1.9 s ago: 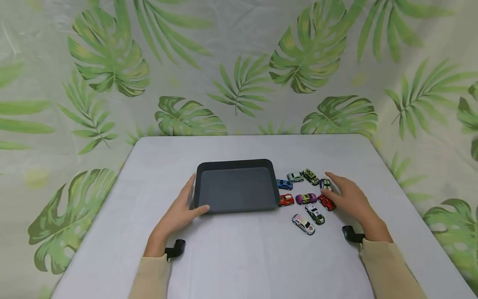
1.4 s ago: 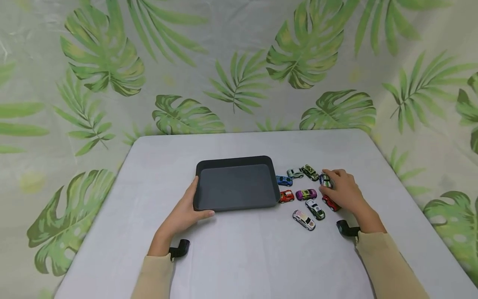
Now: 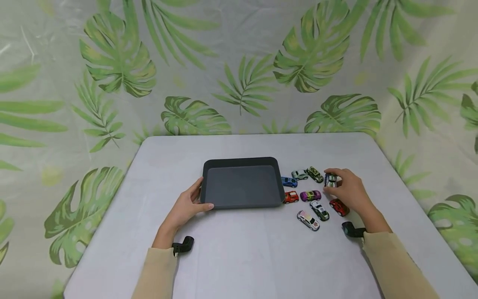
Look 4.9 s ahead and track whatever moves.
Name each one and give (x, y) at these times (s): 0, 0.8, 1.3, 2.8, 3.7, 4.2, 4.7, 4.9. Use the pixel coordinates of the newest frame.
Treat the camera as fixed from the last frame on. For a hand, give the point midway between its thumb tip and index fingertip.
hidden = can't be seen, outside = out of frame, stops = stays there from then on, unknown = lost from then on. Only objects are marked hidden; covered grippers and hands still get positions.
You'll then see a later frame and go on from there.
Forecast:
white and navy toy car: (331, 180) (315, 171) (300, 168) (237, 162) (220, 173) stops
right hand: (327, 180) (311, 171) (295, 168) (235, 164) (221, 174) stops

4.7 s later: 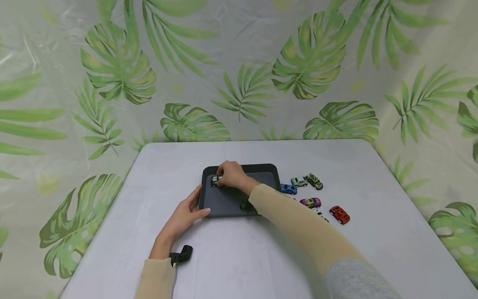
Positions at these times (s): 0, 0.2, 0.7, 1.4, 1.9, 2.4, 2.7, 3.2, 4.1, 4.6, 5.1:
right hand: (221, 180) (221, 180) (223, 180) (236, 170) (257, 168) (281, 166) (291, 167) (304, 168) (313, 179) stops

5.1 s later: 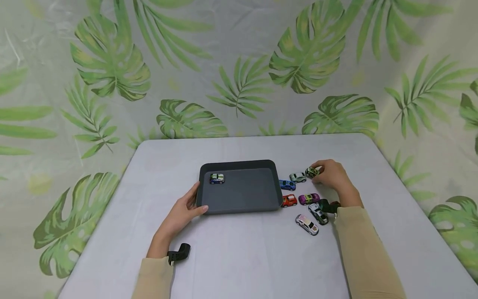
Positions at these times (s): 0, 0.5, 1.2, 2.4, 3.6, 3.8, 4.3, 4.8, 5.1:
black and lime green toy car: (312, 172) (309, 168) (279, 160) (241, 174) stops
right hand: (314, 173) (310, 168) (281, 161) (245, 173) (242, 177) (242, 177) (246, 171) (254, 165) (264, 164)

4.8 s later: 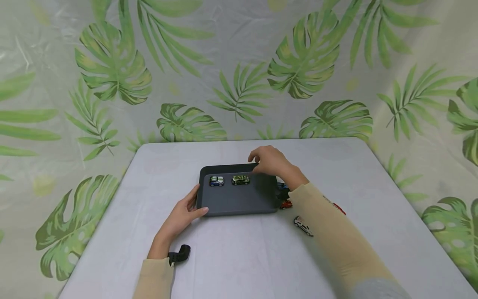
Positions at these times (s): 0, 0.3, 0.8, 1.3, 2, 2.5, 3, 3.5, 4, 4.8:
blue toy car: (283, 187) (283, 187) (283, 187) (283, 187) (284, 185) (285, 181) (286, 176) (283, 169) (275, 168) (264, 171)
right hand: (253, 167) (262, 166) (278, 169) (286, 179) (288, 187) (290, 182) (288, 176) (283, 168) (276, 164) (263, 162)

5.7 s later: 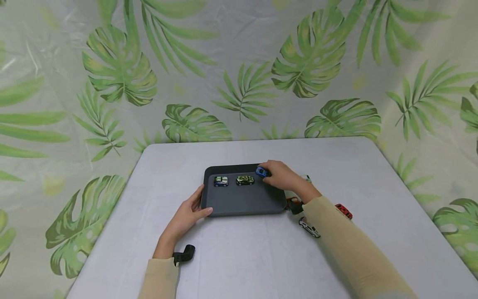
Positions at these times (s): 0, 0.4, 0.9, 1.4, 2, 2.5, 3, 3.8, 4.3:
right hand: (263, 172) (263, 173) (266, 176) (267, 179) (267, 178) (271, 171) (283, 170) (300, 170) (300, 177)

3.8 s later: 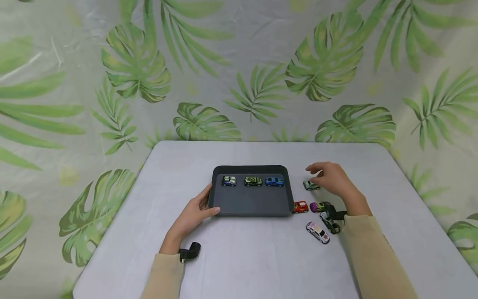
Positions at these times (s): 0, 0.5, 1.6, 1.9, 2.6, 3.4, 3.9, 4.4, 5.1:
pale mint toy car: (311, 184) (309, 184) (310, 183) (310, 183) (304, 176) (267, 176) (239, 181) (226, 185) (226, 192)
right hand: (310, 174) (310, 181) (312, 182) (312, 184) (307, 177) (269, 176) (242, 182) (230, 186) (232, 192)

